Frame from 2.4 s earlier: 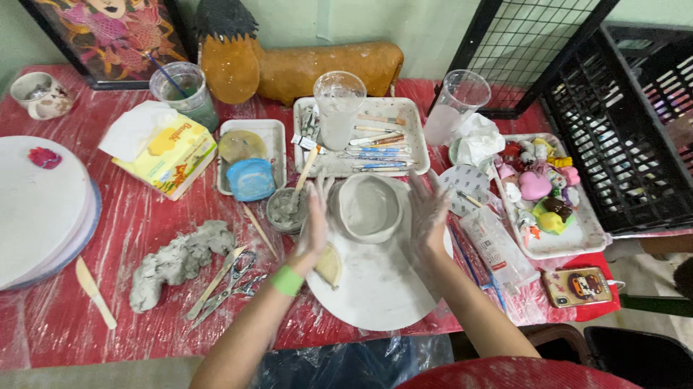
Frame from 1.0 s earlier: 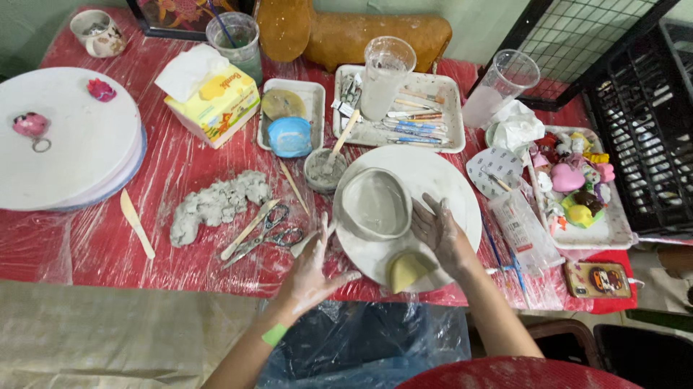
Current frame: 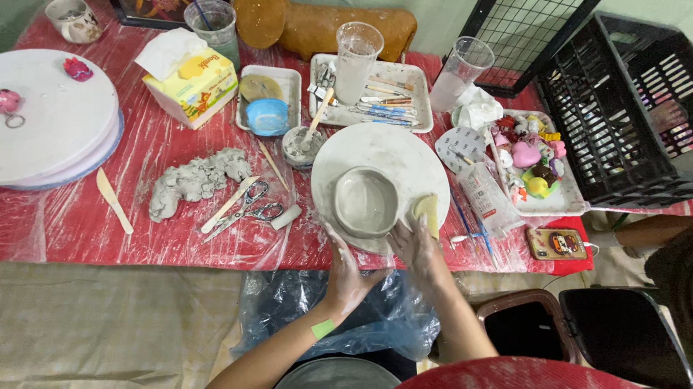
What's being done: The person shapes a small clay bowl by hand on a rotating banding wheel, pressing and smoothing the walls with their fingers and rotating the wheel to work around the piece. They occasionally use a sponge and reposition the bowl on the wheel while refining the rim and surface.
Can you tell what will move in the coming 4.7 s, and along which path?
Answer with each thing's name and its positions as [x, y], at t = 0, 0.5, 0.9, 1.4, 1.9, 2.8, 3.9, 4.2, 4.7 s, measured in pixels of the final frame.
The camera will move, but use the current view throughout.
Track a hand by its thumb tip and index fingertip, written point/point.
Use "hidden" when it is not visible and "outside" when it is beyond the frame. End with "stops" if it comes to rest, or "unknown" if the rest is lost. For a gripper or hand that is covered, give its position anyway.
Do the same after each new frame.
small grey clay bowl: [365, 202] [369, 206] [381, 211] [388, 214] [389, 215] [390, 208] [403, 210] [406, 210] [429, 205]
left hand: [394, 270]/[327, 223] [377, 253]/[324, 179] [396, 255]/[331, 202] [398, 253]/[339, 211] [387, 256]/[350, 178] [384, 247]/[347, 162] [361, 206]/[368, 160] [349, 203]/[355, 159] [332, 183]/[322, 151]
right hand: [424, 219]/[406, 213] [432, 230]/[414, 216] [440, 244]/[418, 226] [433, 263]/[410, 243] [433, 218]/[435, 198] [441, 206]/[428, 174] [369, 248]/[435, 190] [435, 211]/[464, 169] [480, 215]/[479, 188]

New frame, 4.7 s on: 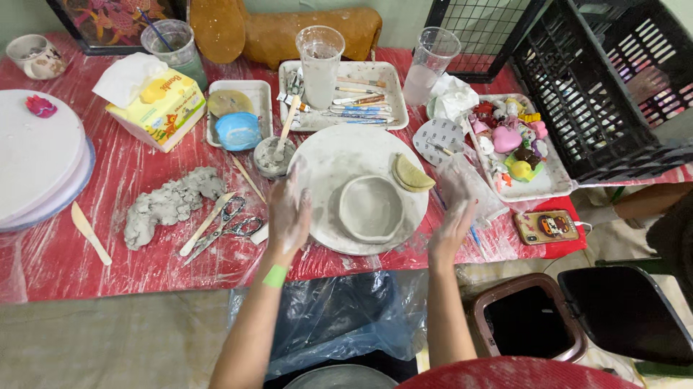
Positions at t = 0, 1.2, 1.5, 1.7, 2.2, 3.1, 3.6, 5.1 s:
small grey clay bowl: [371, 209] [371, 209] [391, 186] [393, 185] [395, 190] [395, 190] [392, 194] [334, 202]
left hand: [310, 187]/[297, 156] [354, 242]/[331, 201] [359, 244]/[335, 201] [360, 245]/[336, 202] [359, 242]/[335, 199] [354, 238]/[332, 197] [347, 232]/[324, 192] [353, 259]/[293, 198]
right hand: [461, 203]/[459, 176] [435, 195]/[442, 174] [381, 207]/[402, 186] [374, 202]/[391, 181] [403, 183]/[418, 150] [429, 179]/[431, 140] [396, 218]/[386, 204] [341, 235]/[337, 198]

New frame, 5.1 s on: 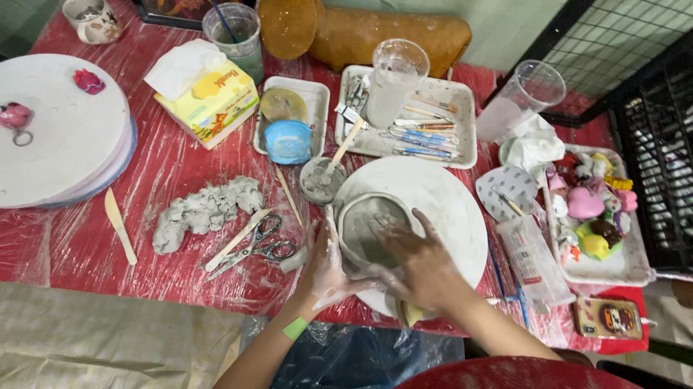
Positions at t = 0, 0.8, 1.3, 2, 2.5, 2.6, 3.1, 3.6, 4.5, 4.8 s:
small grey clay bowl: [375, 229] [375, 229] [378, 227] [380, 229] [375, 222] [376, 220] [381, 215] [376, 225] [378, 216] [378, 216]
long lump of grey clay: [206, 211] [206, 211] [206, 211] [206, 211] [206, 211] [206, 211] [206, 211] [206, 211] [218, 193] [225, 197]
left hand: [380, 288]/[331, 212] [386, 282]/[328, 207] [388, 282]/[333, 205] [384, 285]/[339, 204] [362, 282]/[329, 185] [365, 273]/[331, 182] [379, 264]/[339, 177] [361, 273]/[330, 184] [237, 203]/[205, 177] [247, 203]/[219, 184]
right hand: [374, 267]/[377, 223] [376, 246]/[373, 201] [407, 208]/[400, 184] [420, 192]/[374, 172] [449, 204]/[414, 179] [436, 212]/[407, 185] [450, 193]/[416, 173] [423, 246]/[438, 198] [245, 170]/[244, 153] [254, 174]/[261, 171]

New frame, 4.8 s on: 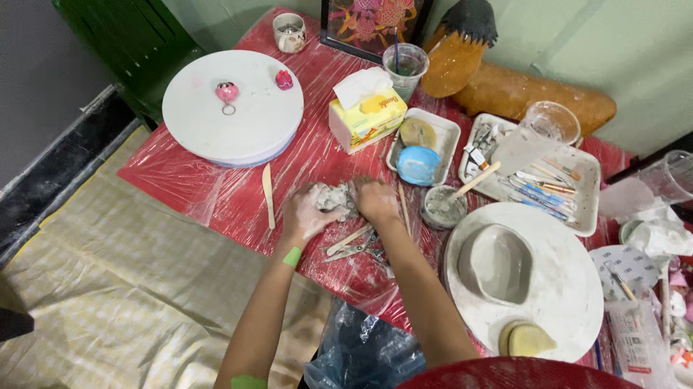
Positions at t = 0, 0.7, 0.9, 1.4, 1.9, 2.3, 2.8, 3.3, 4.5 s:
pale wooden knife: [269, 196] [269, 189] [267, 191] [248, 196] [269, 202] [283, 212] stops
flat wooden modelling stick: [350, 239] [350, 239] [350, 239] [350, 239] [354, 235] [457, 321] [496, 341] [486, 338] [496, 335]
left hand: [343, 210]/[324, 187] [279, 201]/[264, 196] [271, 204]/[264, 206] [251, 222]/[245, 214] [264, 216]/[259, 212] [337, 252]/[333, 240] [444, 333]/[454, 323] [436, 304]/[440, 286] [454, 312]/[436, 279]
right hand: [353, 186]/[358, 185] [300, 221]/[304, 186] [301, 232]/[304, 191] [295, 227]/[290, 186] [339, 244]/[331, 230] [446, 324]/[465, 322] [507, 371]/[518, 364] [503, 353]/[494, 340] [497, 343]/[499, 341]

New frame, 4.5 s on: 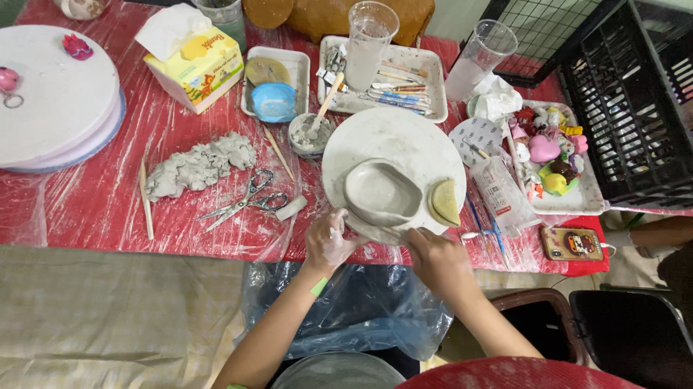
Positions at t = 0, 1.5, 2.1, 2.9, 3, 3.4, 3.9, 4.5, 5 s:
flat wooden modelling stick: [397, 232] [405, 239] [409, 249] [424, 224] [418, 227] [425, 203] [421, 200] [421, 186] [407, 181]
left hand: [372, 234]/[346, 212] [366, 236]/[341, 181] [366, 242]/[353, 191] [357, 237]/[367, 210] [360, 237]/[369, 212] [383, 248]/[385, 226] [365, 236]/[374, 208] [376, 238]/[390, 216] [396, 243]/[404, 220]
right hand: [408, 242]/[410, 239] [421, 253]/[419, 248] [421, 254]/[424, 256] [434, 234]/[439, 232] [432, 237]/[433, 236] [428, 215]/[430, 214] [429, 206]/[430, 203] [428, 191]/[431, 188] [418, 187]/[419, 187]

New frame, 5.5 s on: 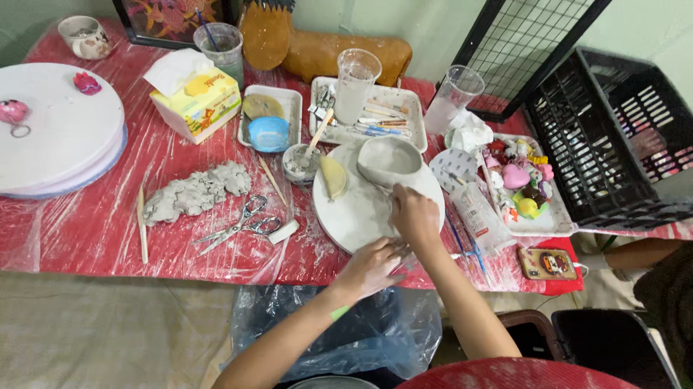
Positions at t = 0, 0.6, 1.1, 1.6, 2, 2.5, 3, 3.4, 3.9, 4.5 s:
small grey clay bowl: [389, 161] [389, 161] [389, 161] [389, 161] [367, 203] [369, 202] [369, 200] [370, 203] [363, 198] [360, 200]
flat wooden modelling stick: [388, 192] [371, 194] [363, 205] [415, 224] [407, 175] [410, 175] [410, 175] [410, 175] [411, 177] [394, 256]
left hand: [402, 274]/[406, 252] [345, 255]/[348, 238] [373, 263]/[370, 253] [343, 223]/[299, 167] [359, 245]/[322, 163] [365, 242]/[325, 168] [360, 231]/[331, 167] [354, 192]/[336, 160] [348, 254]/[316, 179] [354, 256]/[318, 179]
right hand: [394, 202]/[396, 200] [381, 203]/[383, 204] [367, 207]/[370, 207] [425, 231]/[429, 224] [422, 195]/[425, 179] [397, 206]/[403, 178] [397, 190]/[392, 169] [396, 197]/[396, 175] [411, 198]/[428, 174] [406, 268]/[394, 254]

